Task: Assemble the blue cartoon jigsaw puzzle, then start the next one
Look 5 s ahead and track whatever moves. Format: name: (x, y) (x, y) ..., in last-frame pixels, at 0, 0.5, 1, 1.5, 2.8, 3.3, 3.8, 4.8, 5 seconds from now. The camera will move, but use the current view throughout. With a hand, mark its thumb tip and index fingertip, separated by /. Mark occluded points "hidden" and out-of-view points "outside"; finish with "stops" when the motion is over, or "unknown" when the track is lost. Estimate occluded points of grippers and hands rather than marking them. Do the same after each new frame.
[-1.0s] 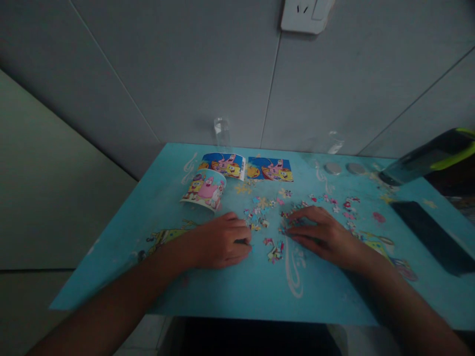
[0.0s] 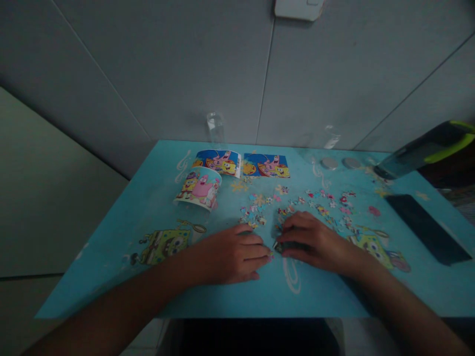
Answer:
left hand: (259, 277)/(270, 261) (240, 245)/(245, 244) (244, 243)/(238, 246) (239, 242)/(236, 245) (237, 239)/(241, 244) (344, 264)/(392, 229) outside (362, 323)/(418, 312) (313, 324)/(337, 330)
right hand: (286, 255)/(278, 245) (291, 270)/(279, 255) unknown

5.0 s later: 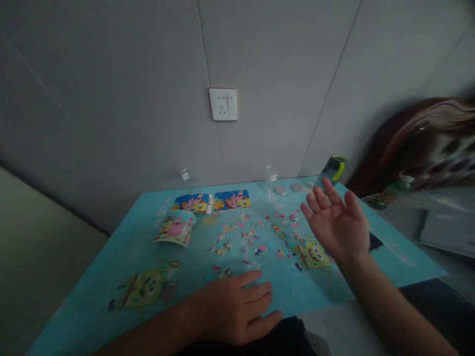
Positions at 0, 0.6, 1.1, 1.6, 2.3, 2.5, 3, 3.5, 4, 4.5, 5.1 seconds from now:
light blue puzzle piece: hidden hidden (229, 218) (230, 237) (205, 265) stops
left hand: (261, 322)/(277, 320) (196, 260)/(207, 255) (198, 266)/(208, 260) (200, 284)/(204, 282) (202, 272)/(202, 274) (203, 272)/(211, 268) (202, 266)/(211, 260) (200, 266)/(207, 262) (202, 260)/(209, 253) (203, 261)/(208, 259) (200, 262)/(209, 262)
right hand: (347, 192)/(320, 180) (228, 224)/(225, 222) (231, 220)/(235, 222) (238, 238)/(236, 237) (215, 272)/(210, 271) (233, 246)/(228, 246) (235, 240)/(228, 234) (234, 238)/(234, 239) (223, 265)/(217, 267) (234, 247)/(229, 246) (234, 248)/(231, 247)

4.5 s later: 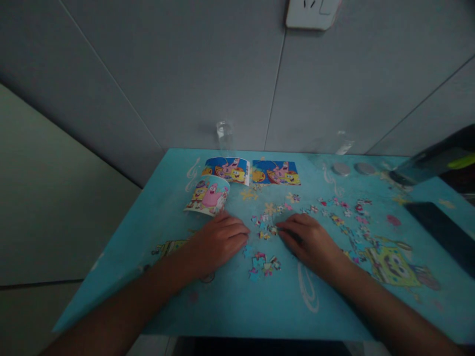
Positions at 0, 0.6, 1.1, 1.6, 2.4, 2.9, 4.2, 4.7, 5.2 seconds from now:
red and blue striped puzzle piece: (297, 255) (297, 255) (297, 255) (297, 255) (297, 255) (297, 255) (287, 264) (284, 269) (257, 282)
left hand: (246, 242)/(249, 240) (243, 244)/(252, 244) (247, 263)/(263, 259) (242, 278)/(249, 277) (244, 260)/(259, 256) (258, 246)/(268, 232) (251, 232)/(250, 232) (248, 229)/(253, 224) (251, 231)/(257, 224)
right hand: (282, 233)/(275, 228) (281, 233)/(276, 230) (279, 234)/(274, 228) (278, 235)/(276, 234) (270, 290)/(270, 297) (294, 234)/(289, 232) (295, 266)/(289, 269) (293, 269)/(288, 271) (260, 290)/(255, 294)

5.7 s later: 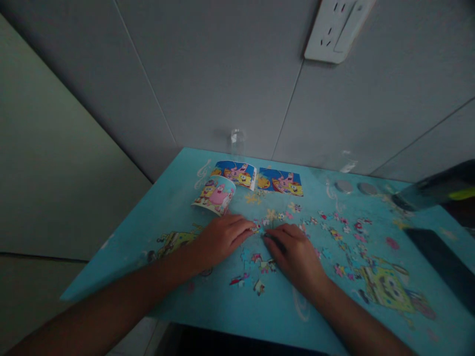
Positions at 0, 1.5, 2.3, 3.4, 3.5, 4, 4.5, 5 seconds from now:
left hand: (252, 234)/(256, 229) (253, 233)/(256, 231) (260, 255)/(267, 238) (268, 240)/(277, 227) (268, 239)/(276, 228) (269, 239)/(279, 228) (267, 239)/(277, 230) (263, 235)/(276, 229)
right hand: (268, 241)/(263, 238) (266, 249)/(258, 240) (291, 242)/(274, 224) (306, 230)/(292, 204) (306, 229)/(291, 205) (294, 233)/(289, 231) (314, 221)/(308, 219) (302, 240)/(296, 231)

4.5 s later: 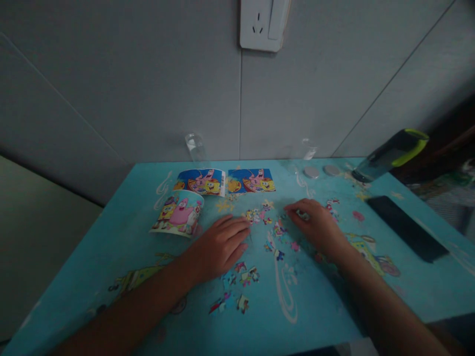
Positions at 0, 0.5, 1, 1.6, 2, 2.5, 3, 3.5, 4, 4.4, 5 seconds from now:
left hand: (245, 246)/(254, 233) (239, 244)/(251, 233) (240, 243)/(250, 236) (239, 238)/(246, 232) (231, 255)/(234, 255) (227, 259)/(227, 259) (232, 260)/(229, 259) (229, 251)/(236, 248) (230, 248)/(238, 244) (235, 265)/(236, 255) (232, 257)/(236, 252)
right hand: (288, 213)/(282, 213) (281, 235)/(273, 227) (282, 231)/(278, 231) (255, 260)/(245, 259) (287, 222)/(281, 220) (279, 229)/(274, 227) (278, 230)/(274, 229) (275, 231)/(274, 231) (281, 224)/(274, 222) (288, 220)/(283, 216) (283, 223)/(279, 222)

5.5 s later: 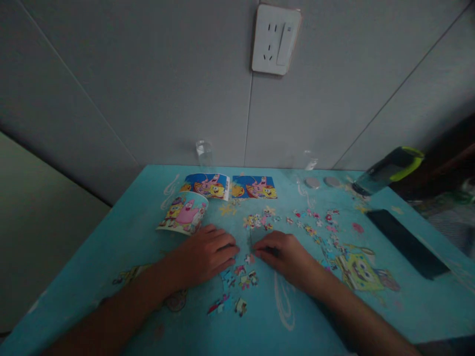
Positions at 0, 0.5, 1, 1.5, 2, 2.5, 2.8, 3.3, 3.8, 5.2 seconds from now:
dark blue puzzle piece: (279, 262) (279, 262) (276, 261) (252, 274) stops
pale multicolored puzzle piece: hidden hidden hidden hidden hidden hidden hidden (289, 222) (264, 270) (261, 268)
left hand: (234, 259)/(239, 254) (240, 283)/(249, 270) (239, 279)/(247, 270) (244, 289)/(251, 274) (246, 302)/(254, 282) (245, 297)/(251, 282) (244, 295)/(249, 282) (239, 281)/(247, 272) (238, 267)/(244, 259) (242, 278)/(250, 269)
right hand: (262, 249)/(256, 251) (274, 253)/(271, 248) (281, 265)/(278, 263) (271, 256)/(267, 251) (273, 256)/(268, 251) (275, 231)/(267, 229) (305, 216)/(300, 212) (292, 224)/(290, 222) (272, 264)/(267, 267) (293, 249)/(290, 246)

